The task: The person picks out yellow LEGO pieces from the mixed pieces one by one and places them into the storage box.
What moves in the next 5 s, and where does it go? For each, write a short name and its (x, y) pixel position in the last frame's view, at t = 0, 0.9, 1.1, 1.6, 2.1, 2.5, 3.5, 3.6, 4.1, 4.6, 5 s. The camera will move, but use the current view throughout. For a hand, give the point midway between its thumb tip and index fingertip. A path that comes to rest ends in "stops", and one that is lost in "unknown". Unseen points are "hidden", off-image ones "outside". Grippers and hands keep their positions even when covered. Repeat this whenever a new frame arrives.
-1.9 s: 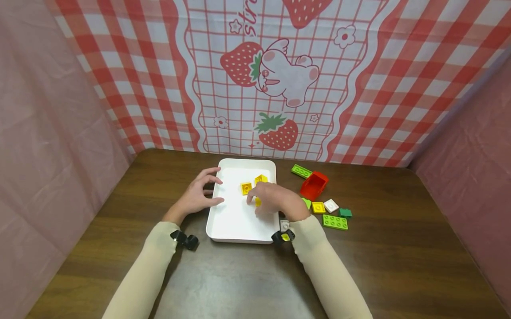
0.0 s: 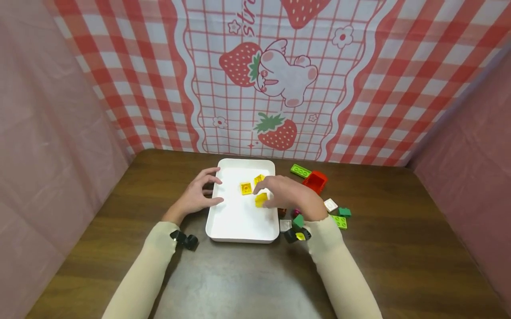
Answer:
right hand: (263, 202) (284, 198) (292, 197) (305, 194) (320, 196) (319, 201) (315, 207) stops

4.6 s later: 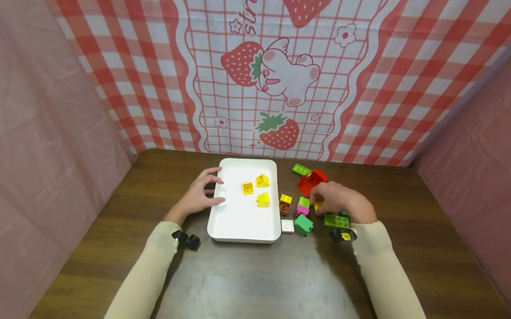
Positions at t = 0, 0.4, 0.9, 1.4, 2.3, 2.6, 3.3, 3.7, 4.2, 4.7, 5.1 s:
flat yellow square LEGO piece: (318, 206) (316, 207) (314, 207) (313, 205) (313, 204) (312, 200) (311, 191) (311, 186) (311, 180) (306, 181) (309, 173)
right hand: (318, 209) (316, 210) (314, 213) (314, 213) (312, 212) (309, 209) (308, 199) (306, 192) (304, 184) (301, 186) (302, 178)

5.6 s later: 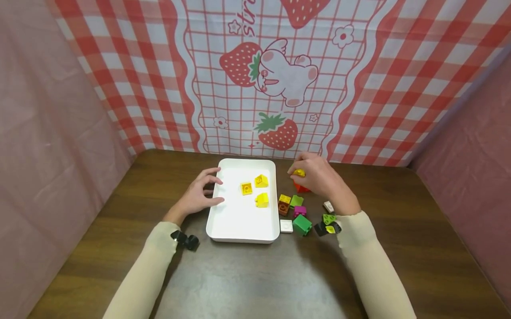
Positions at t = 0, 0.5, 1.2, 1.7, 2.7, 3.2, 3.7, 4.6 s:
flat yellow square LEGO piece: (299, 173) (289, 174) (276, 173) (267, 171) (255, 182) (251, 190) (248, 195) hidden
right hand: (293, 177) (283, 178) (272, 179) (262, 177) (251, 189) (249, 198) (247, 202) unknown

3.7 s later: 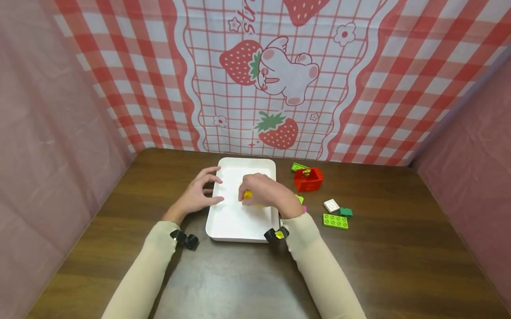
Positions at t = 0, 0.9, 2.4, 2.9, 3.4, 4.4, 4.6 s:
flat yellow square LEGO piece: (248, 195) hidden (245, 205) stops

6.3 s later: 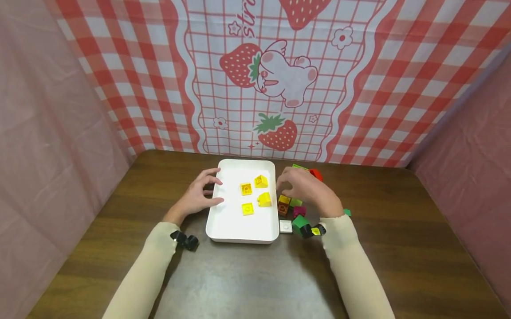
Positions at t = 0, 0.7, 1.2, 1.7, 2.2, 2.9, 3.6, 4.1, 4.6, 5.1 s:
small yellow LEGO piece: (284, 200) (284, 200) (283, 199) (283, 200) (283, 202) (283, 202) (286, 193) (286, 188) (280, 190) (273, 194)
right hand: (283, 194) (283, 200) (283, 203) (283, 205) (284, 207) (284, 208) (285, 200) (283, 195) (277, 198) (270, 202)

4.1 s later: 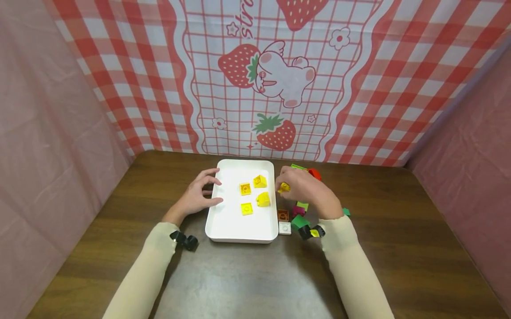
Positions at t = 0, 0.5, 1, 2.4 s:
small yellow LEGO piece: (284, 188) (279, 190) (272, 194) (257, 213)
right hand: (282, 194) (276, 198) (269, 202) (259, 222)

